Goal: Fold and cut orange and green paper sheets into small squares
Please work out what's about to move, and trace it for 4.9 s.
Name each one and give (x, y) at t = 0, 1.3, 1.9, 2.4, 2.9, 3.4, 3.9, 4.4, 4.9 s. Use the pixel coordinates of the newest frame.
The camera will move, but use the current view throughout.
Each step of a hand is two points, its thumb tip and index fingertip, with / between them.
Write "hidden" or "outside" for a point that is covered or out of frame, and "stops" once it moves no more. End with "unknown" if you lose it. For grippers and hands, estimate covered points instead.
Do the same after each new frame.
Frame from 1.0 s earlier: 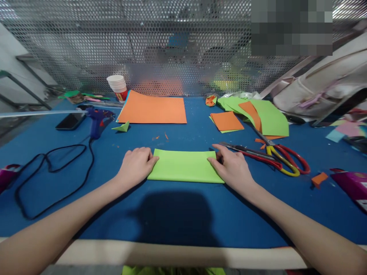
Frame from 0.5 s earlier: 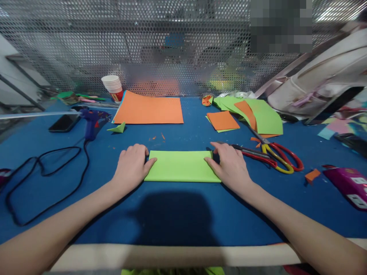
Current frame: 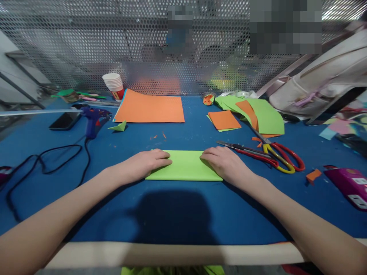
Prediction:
left hand: (158, 162)/(171, 165) (181, 164)/(175, 162) (152, 171)/(166, 162) (168, 161)/(178, 153) (181, 172)/(175, 152) (173, 184)/(177, 164) (178, 226)/(182, 191) (151, 229)/(157, 193) (182, 169)/(184, 157)
right hand: (207, 158)/(200, 159) (194, 166)/(196, 160) (212, 171)/(199, 160) (201, 167)/(190, 152) (181, 177)/(188, 154) (220, 171)/(209, 150) (199, 225)/(190, 183) (223, 221)/(214, 181) (188, 168)/(183, 153)

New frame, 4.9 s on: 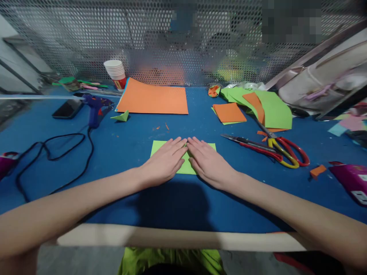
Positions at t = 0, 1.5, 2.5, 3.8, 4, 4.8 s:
light green paper sheet: (185, 157) (191, 162) (180, 149) (179, 142) (176, 154) (175, 152)
left hand: (184, 160)/(187, 148) (162, 152)/(164, 141) (152, 137)/(150, 133) (154, 152)/(153, 155) (157, 152)/(153, 154) (158, 153)/(160, 138)
right hand: (190, 158)/(185, 144) (208, 158)/(203, 146) (211, 144)/(215, 150) (209, 147)/(210, 133) (226, 146)/(222, 132) (252, 151)/(243, 143)

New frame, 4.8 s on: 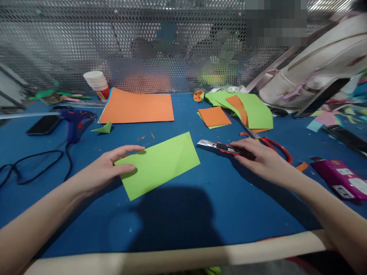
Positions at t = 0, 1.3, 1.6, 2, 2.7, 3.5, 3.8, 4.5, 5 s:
light green paper sheet: (159, 164) (165, 168) stops
red and black utility knife: (231, 150) (225, 161) (224, 161) (223, 163) (224, 166) (223, 170) (222, 171) (219, 175) (214, 177)
left hand: (139, 167)/(143, 151) (172, 170)/(181, 161) (181, 174)/(190, 161) (181, 176)/(189, 162) (179, 171)/(190, 163) (179, 171)/(190, 163) unknown
right hand: (236, 156)/(227, 148) (232, 162)/(219, 156) (233, 165)/(220, 159) (235, 167)/(221, 162) (236, 170)/(221, 163) (235, 175)/(219, 168) (233, 176)/(218, 169) (230, 181)/(214, 173) (225, 184)/(209, 175)

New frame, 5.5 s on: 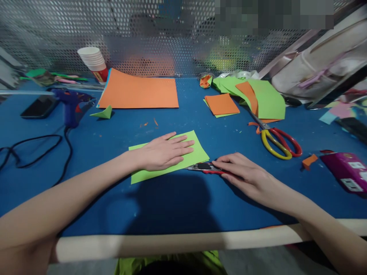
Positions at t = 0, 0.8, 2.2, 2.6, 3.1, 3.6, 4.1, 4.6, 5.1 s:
red and black utility knife: (216, 168) (201, 171) (178, 179) (171, 180) (162, 185) (153, 187) (146, 189) (145, 190) (162, 192)
right hand: (227, 173)/(210, 166) (217, 177)/(201, 168) (200, 182)/(184, 173) (196, 182)/(179, 174) (191, 185)/(173, 176) (184, 187)/(168, 179) (179, 189)/(165, 182) (177, 189)/(164, 182) (200, 190)/(181, 181)

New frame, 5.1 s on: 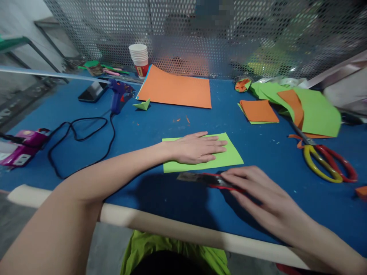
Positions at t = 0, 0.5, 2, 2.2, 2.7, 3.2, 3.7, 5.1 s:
light green paper sheet: (200, 154) (200, 153) (198, 156) (199, 153) (197, 119) (196, 127) (197, 124) (201, 144)
red and black utility knife: (214, 181) (271, 149) hidden hidden (340, 159) stops
left hand: (214, 159)/(226, 151) (214, 132)/(221, 128) (178, 148)/(180, 147) (178, 145)/(182, 140) (179, 123)/(176, 112) (175, 128)/(174, 123) (174, 126)/(173, 121) (170, 108)/(176, 121)
right hand: (235, 190)/(219, 177) (277, 155)/(274, 148) (223, 147)/(216, 129) (223, 144)/(218, 120) (227, 128)/(224, 121) (222, 131)/(222, 126) (222, 130)/(222, 125) (234, 131)/(230, 127)

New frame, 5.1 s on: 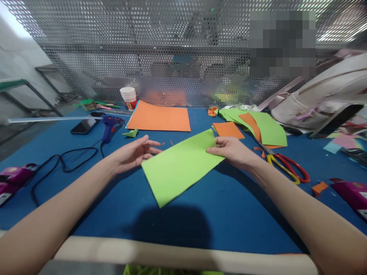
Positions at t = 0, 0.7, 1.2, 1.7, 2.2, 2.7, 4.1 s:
light green paper sheet: (182, 164) (174, 159) (179, 160) (181, 176) (182, 180) (177, 170) (176, 152)
left hand: (153, 137)/(160, 146) (173, 156)/(174, 152) (175, 162)/(176, 156) (174, 164)/(172, 160) (166, 161)/(172, 161) (164, 158)/(168, 150) (176, 161)/(174, 159)
right hand: (205, 151)/(204, 148) (181, 162)/(183, 165) (186, 163)/(184, 163) (187, 167)/(185, 161) (190, 164)/(186, 158) (185, 163)/(183, 153) (179, 169)/(182, 162)

